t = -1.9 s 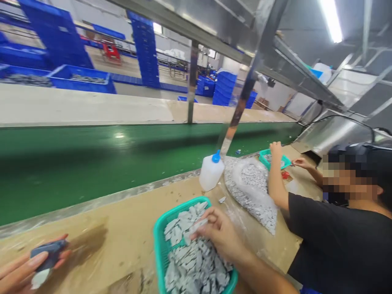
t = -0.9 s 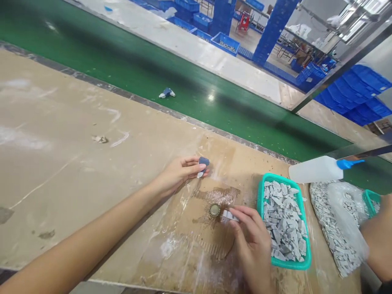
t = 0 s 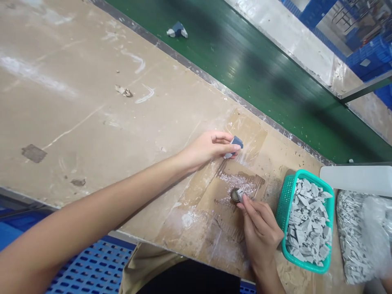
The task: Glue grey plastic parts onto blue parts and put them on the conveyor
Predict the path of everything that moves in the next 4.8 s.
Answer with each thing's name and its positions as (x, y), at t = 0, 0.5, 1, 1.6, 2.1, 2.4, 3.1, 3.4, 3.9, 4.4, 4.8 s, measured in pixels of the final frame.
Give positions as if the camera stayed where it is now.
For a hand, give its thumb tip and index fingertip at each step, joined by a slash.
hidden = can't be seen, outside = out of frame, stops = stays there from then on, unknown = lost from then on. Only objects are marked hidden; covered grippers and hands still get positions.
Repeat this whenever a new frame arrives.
blue plastic part with grey tip: (236, 144) (241, 178) (242, 202) (236, 199) (231, 190) (230, 190) (221, 153) (209, 148) (210, 108) (199, 50) (199, 50)
small grey plastic piece: (241, 195) (257, 202) (249, 203) (242, 196) (236, 187) (232, 172) (224, 146) (213, 142) (217, 107) (205, 53) (205, 53)
blue plastic part with grey tip: hidden (363, 147) (363, 147) (363, 147) (363, 147) (363, 147) (363, 147) (363, 147) (363, 147) (363, 147) (369, 133)
left hand: (243, 150)/(237, 150) (248, 187)/(249, 179) (247, 204)/(257, 204) (255, 209)/(255, 208) (267, 217)/(253, 205) (258, 217)/(249, 210) (238, 166)/(240, 151) (233, 162)/(234, 149) (253, 120)/(241, 110) (282, 97)/(283, 89) (299, 124)/(304, 121)
right hand: (244, 206)/(243, 198) (263, 212)/(271, 203) (264, 215)/(270, 208) (265, 217)/(267, 203) (275, 249)/(260, 182) (251, 239)/(257, 189) (351, 239)/(317, 203) (339, 202)/(318, 194) (287, 189)/(289, 181) (296, 196)/(287, 188) (308, 198)/(304, 183)

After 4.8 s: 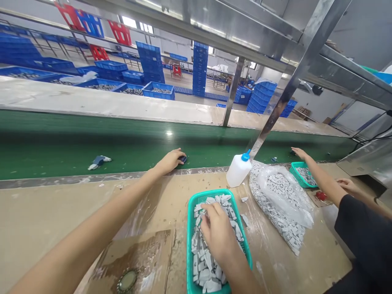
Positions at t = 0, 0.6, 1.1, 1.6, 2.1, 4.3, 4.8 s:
blue plastic part with grey tip: (183, 159) (93, 235) outside outside outside hidden hidden
small grey plastic piece: hidden (209, 217) (168, 257) (159, 268) (161, 268) hidden hidden
left hand: (185, 162)/(187, 159) (116, 233)/(120, 218) (85, 249)/(92, 241) (86, 252)/(91, 245) (90, 262)/(98, 250) unknown
right hand: (208, 218)/(199, 208) (198, 231)/(200, 226) (134, 283)/(135, 272) outside outside/(111, 293) unknown

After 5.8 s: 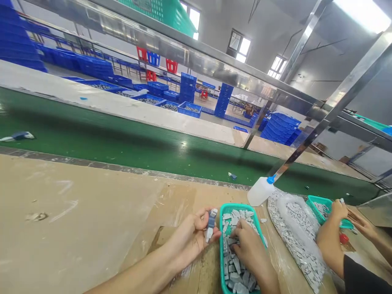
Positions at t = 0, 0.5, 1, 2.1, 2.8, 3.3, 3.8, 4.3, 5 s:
blue plastic part with grey tip: (211, 222) (206, 221) (165, 159) (136, 155) stops
small grey plastic piece: (214, 212) (210, 212) (169, 160) (143, 154) stops
blue plastic part with grey tip: (232, 176) (232, 176) (232, 176) (180, 198) (169, 212) (174, 215) (193, 250) (195, 256) (187, 257)
small grey plastic piece: hidden (230, 237) (242, 216) hidden (176, 262) (170, 266) (195, 248) (188, 250) (183, 247)
left hand: (213, 223)/(212, 211) (211, 222)/(213, 209) (176, 160)/(172, 160) (186, 200)/(184, 200) (170, 217)/(169, 216) (173, 222)/(172, 221) (182, 260)/(184, 251) (185, 265)/(190, 257) (187, 258)/(188, 255)
right hand: (237, 247)/(230, 241) (235, 242)/(228, 237) (245, 212)/(237, 214) unknown

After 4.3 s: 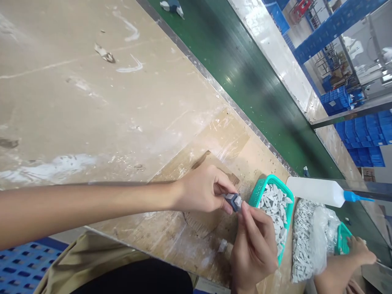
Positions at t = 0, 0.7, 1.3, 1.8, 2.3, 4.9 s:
blue plastic part with grey tip: (232, 201) (241, 198) (235, 177) (243, 115) (246, 91) hidden
small grey plastic piece: (238, 201) (230, 192) (219, 162) (228, 116) (234, 87) hidden
left hand: (231, 211)/(241, 211) (235, 207)/(235, 204) (232, 173)/(229, 166) unknown
right hand: (244, 219)/(246, 208) (238, 212)/(239, 196) (295, 230)/(295, 220) (263, 197)/(265, 190) (312, 209)/(296, 203) unknown

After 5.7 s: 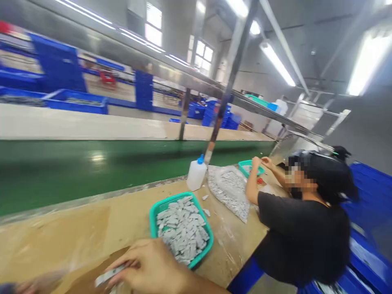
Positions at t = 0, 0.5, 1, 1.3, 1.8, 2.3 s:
small grey plastic piece: (110, 275) outside outside outside outside outside
right hand: (101, 287)/(97, 276) outside outside outside outside outside

